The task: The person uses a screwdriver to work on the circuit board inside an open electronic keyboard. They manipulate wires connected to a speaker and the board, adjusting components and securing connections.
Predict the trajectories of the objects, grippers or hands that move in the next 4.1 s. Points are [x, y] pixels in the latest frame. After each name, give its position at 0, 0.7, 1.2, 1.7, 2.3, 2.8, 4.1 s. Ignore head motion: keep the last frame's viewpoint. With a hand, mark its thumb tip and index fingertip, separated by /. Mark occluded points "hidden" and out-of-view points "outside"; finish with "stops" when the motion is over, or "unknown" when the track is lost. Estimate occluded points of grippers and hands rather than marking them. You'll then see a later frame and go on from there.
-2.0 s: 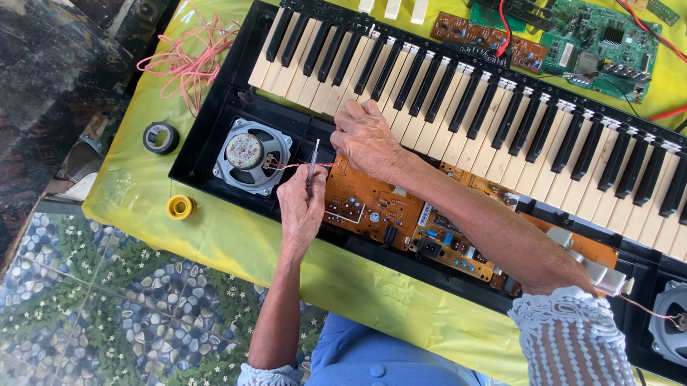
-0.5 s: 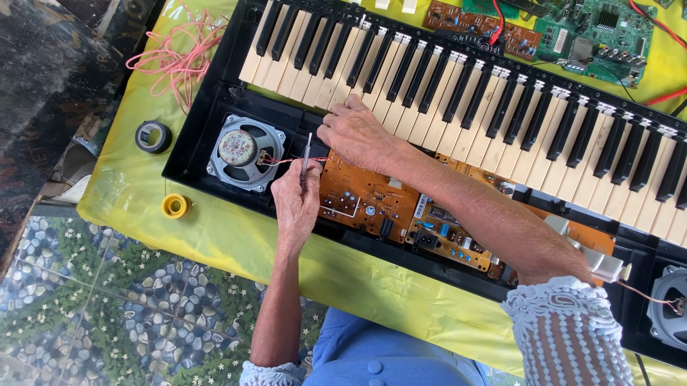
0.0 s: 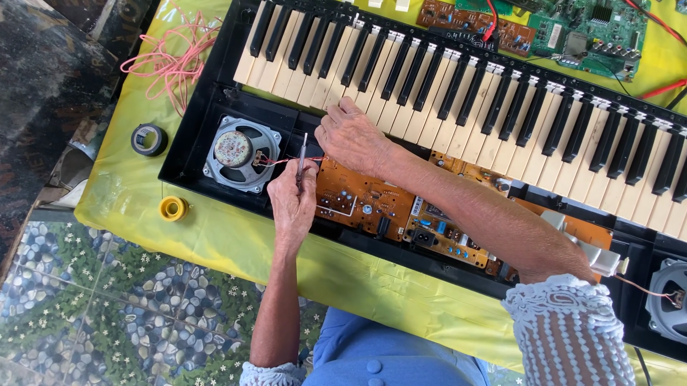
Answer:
screwdriver with metal end cap: [302, 161] [311, 155] [347, 124] [342, 127] [340, 129] [333, 124] hidden
left hand: [307, 169]/[316, 172] [292, 126]/[334, 122] [321, 153]/[326, 144] stops
right hand: [325, 133]/[334, 137] [323, 174]/[314, 173] [330, 133]/[332, 121] [327, 135]/[330, 126] [325, 134]/[328, 128] [322, 130]/[313, 108] [294, 128]/[290, 126]

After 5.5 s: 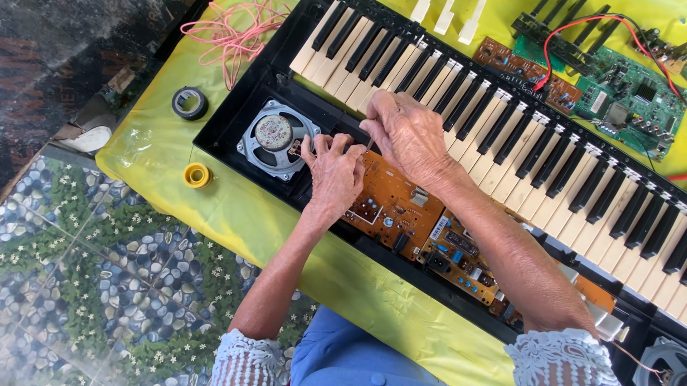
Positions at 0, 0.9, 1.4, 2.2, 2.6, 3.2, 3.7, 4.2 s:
screwdriver with metal end cap: [371, 139] [468, 164] [514, 176] [501, 172] [502, 170] [502, 170] [503, 171] [512, 174]
right hand: [362, 119]/[378, 121] [405, 146]/[432, 141] [450, 177]/[434, 164] [452, 167]/[425, 166] [459, 169]/[439, 175] [443, 170]/[443, 173] [436, 179]/[446, 175] [444, 180]/[444, 174]

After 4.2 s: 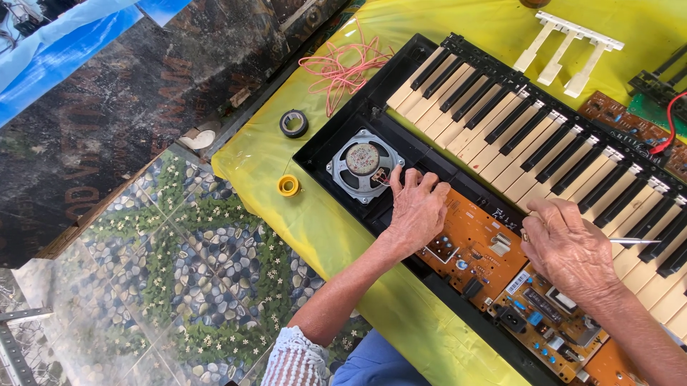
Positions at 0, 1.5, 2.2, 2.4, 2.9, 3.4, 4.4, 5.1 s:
screwdriver with metal end cap: [618, 240] [624, 257] [567, 282] [566, 279] [558, 276] [599, 258] [498, 188] [483, 189]
left hand: [438, 207]/[445, 188] [504, 241]/[501, 237] [479, 257]/[481, 257] [477, 257]/[480, 258] [448, 252]/[449, 247] [383, 233]/[383, 236] [402, 240]/[413, 223] [405, 239]/[415, 223]
right hand: [531, 232]/[534, 226] [510, 236]/[513, 237] [513, 261]/[487, 257] [489, 267]/[485, 256] [482, 255]/[486, 259] [527, 238]/[528, 243] [439, 198]/[443, 203] [431, 202]/[435, 214]

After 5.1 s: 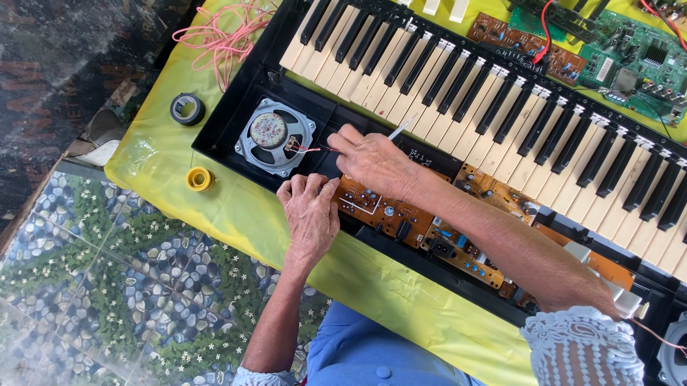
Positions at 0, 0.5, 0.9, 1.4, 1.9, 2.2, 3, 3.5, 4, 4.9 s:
screwdriver with metal end cap: [393, 135] [388, 140] [392, 141] [404, 148] [405, 149] [398, 143] [404, 140] [409, 142] [400, 143] [394, 150]
left hand: [333, 204]/[338, 185] [333, 202]/[338, 186] [332, 186]/[336, 176] [333, 186]/[338, 174] [332, 185]/[340, 174] [332, 187]/[339, 175] [334, 187]/[340, 174] [332, 190]/[346, 174] [331, 187]/[346, 173] [331, 185]/[338, 179]
right hand: [349, 161]/[355, 171] [342, 154]/[344, 162] [345, 161]/[348, 160] [344, 162]/[352, 156] [343, 165]/[357, 168] [347, 161]/[357, 168] [351, 157]/[355, 164] [365, 159]/[364, 161] [347, 163]/[348, 169] [345, 166]/[352, 165]

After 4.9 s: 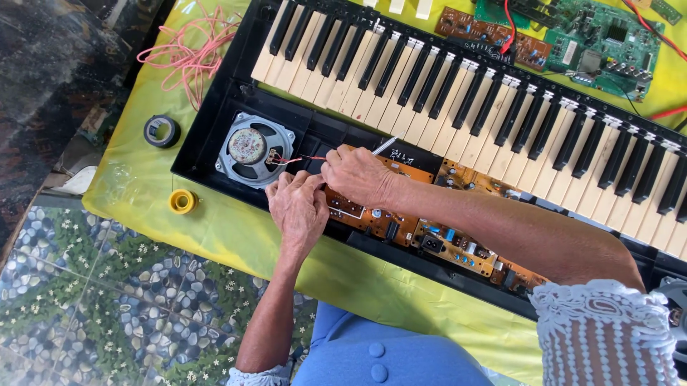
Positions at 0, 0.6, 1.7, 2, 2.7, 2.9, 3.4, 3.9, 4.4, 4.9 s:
screwdriver with metal end cap: [376, 152] [372, 153] [384, 156] [380, 161] [382, 167] [383, 169] [386, 171] [390, 168] [381, 158] [378, 172]
left hand: [317, 194]/[324, 187] [316, 193]/[318, 192] [319, 194]/[328, 185] [319, 196]/[322, 193] [320, 195]/[319, 195] [320, 194]/[319, 195] [319, 195]/[323, 191] [318, 196]/[326, 186] [319, 195]/[327, 184] [333, 177]/[333, 172]
right hand: [329, 173]/[337, 171] [329, 175]/[335, 174] [330, 174]/[334, 169] [330, 171]/[332, 168] [334, 173]/[335, 168] [334, 173]/[335, 169] [332, 172]/[335, 169] [334, 173]/[339, 169] [338, 161]/[340, 157] [347, 182]/[353, 172]

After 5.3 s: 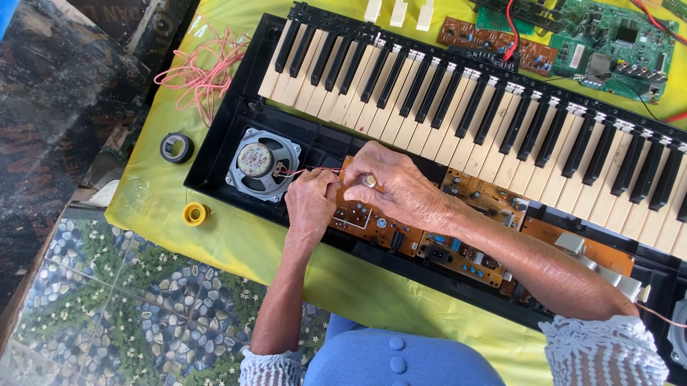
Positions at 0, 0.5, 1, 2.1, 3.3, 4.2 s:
screwdriver with metal end cap: [367, 181] [363, 178] [359, 171] hidden [324, 178] [312, 178]
right hand: [344, 194]/[346, 182] [341, 190]/[343, 182] [337, 183]/[340, 175] [332, 158]/[328, 151] [312, 181]/[317, 168] [308, 182]/[312, 171]

